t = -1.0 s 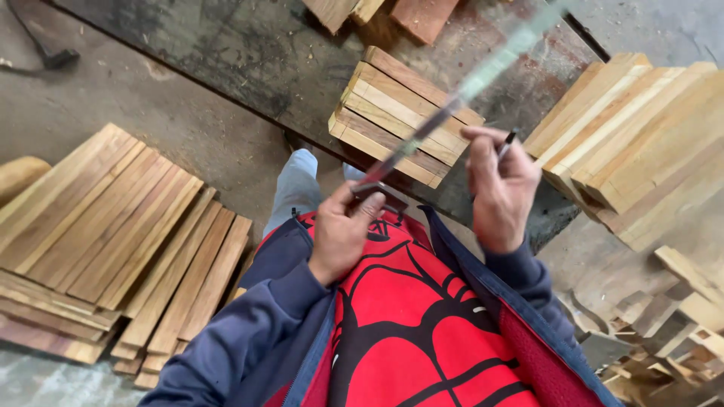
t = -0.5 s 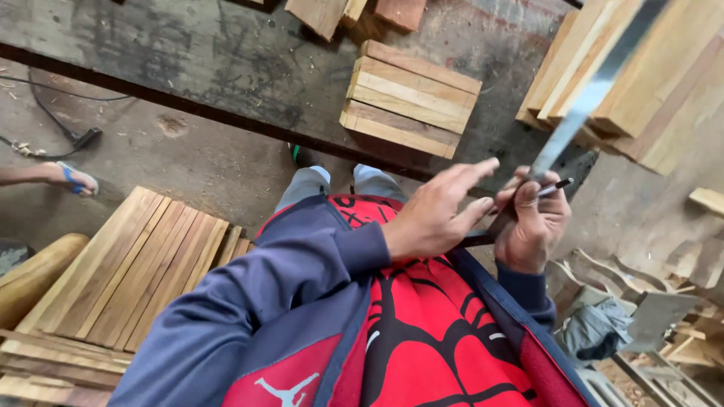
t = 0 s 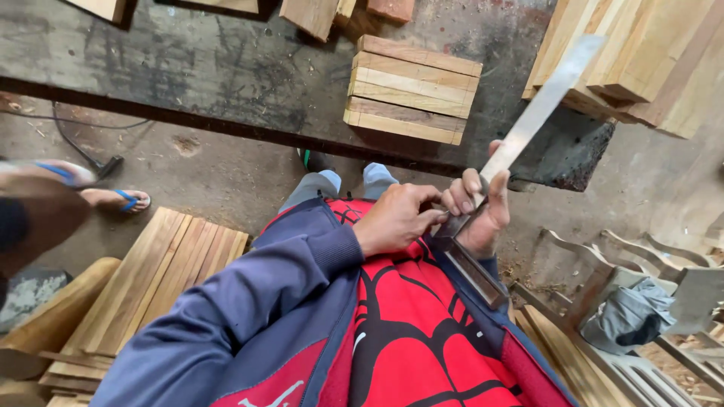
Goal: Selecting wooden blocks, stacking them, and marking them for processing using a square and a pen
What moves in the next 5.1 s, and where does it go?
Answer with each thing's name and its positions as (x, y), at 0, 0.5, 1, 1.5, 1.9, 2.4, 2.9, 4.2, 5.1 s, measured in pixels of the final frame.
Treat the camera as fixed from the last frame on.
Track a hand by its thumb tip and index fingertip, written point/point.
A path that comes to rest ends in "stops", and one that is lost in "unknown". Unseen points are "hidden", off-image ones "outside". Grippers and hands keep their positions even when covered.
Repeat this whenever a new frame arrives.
steel try square with dark handle: (509, 153) (495, 120) (523, 81) (434, 76) (398, 112) (390, 66) (505, 60) (541, 117) (431, 133)
silver pen with black tip: (439, 206) (333, 134) (376, 143) (408, 129) (416, 103) (439, 105) (525, 96) (343, 138) (330, 152)
left hand: (445, 213)/(448, 206) (344, 143)/(338, 139) (367, 143)/(383, 136) (407, 134)/(404, 113) (392, 124)/(387, 128) (388, 151)/(383, 142) (492, 175)/(483, 153) (357, 154)/(359, 150) (340, 132)/(339, 122)
right hand: (525, 169)/(484, 185) (490, 149)/(508, 123) (511, 94)/(526, 78) (489, 48)/(468, 67) (409, 93)/(406, 98) (416, 124)/(418, 112) (497, 98)/(480, 135) (549, 152)/(522, 112) (437, 144)/(438, 128)

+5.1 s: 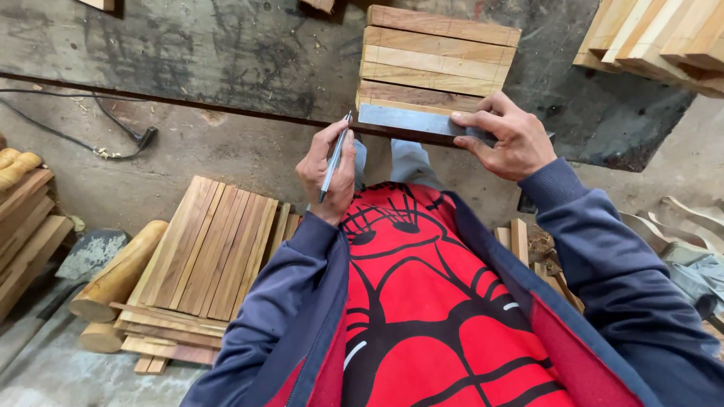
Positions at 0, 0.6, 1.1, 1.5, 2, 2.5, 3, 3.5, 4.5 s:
steel try square with dark handle: (452, 125) (452, 125) (451, 125) (450, 125) (450, 126) (450, 127) (450, 125) (451, 125) (414, 93)
silver pen with black tip: (335, 157) (339, 153) (340, 153) (340, 152) (340, 151) (340, 150) (340, 150) (338, 148) (372, 163)
left hand: (346, 134)/(344, 124) (351, 130)/(349, 121) (353, 129)/(349, 118) (353, 128)/(351, 118) (354, 127)/(351, 116) (354, 127)/(352, 116) (357, 125)/(354, 116) (355, 124)/(352, 116) (389, 159)/(389, 160)
right hand: (459, 138)/(461, 120) (456, 138)/(456, 118) (456, 137)/(455, 118) (457, 138)/(457, 118) (458, 138)/(457, 119) (457, 138)/(458, 120) (457, 138)/(458, 119) (459, 137)/(459, 118) (373, 188)/(371, 134)

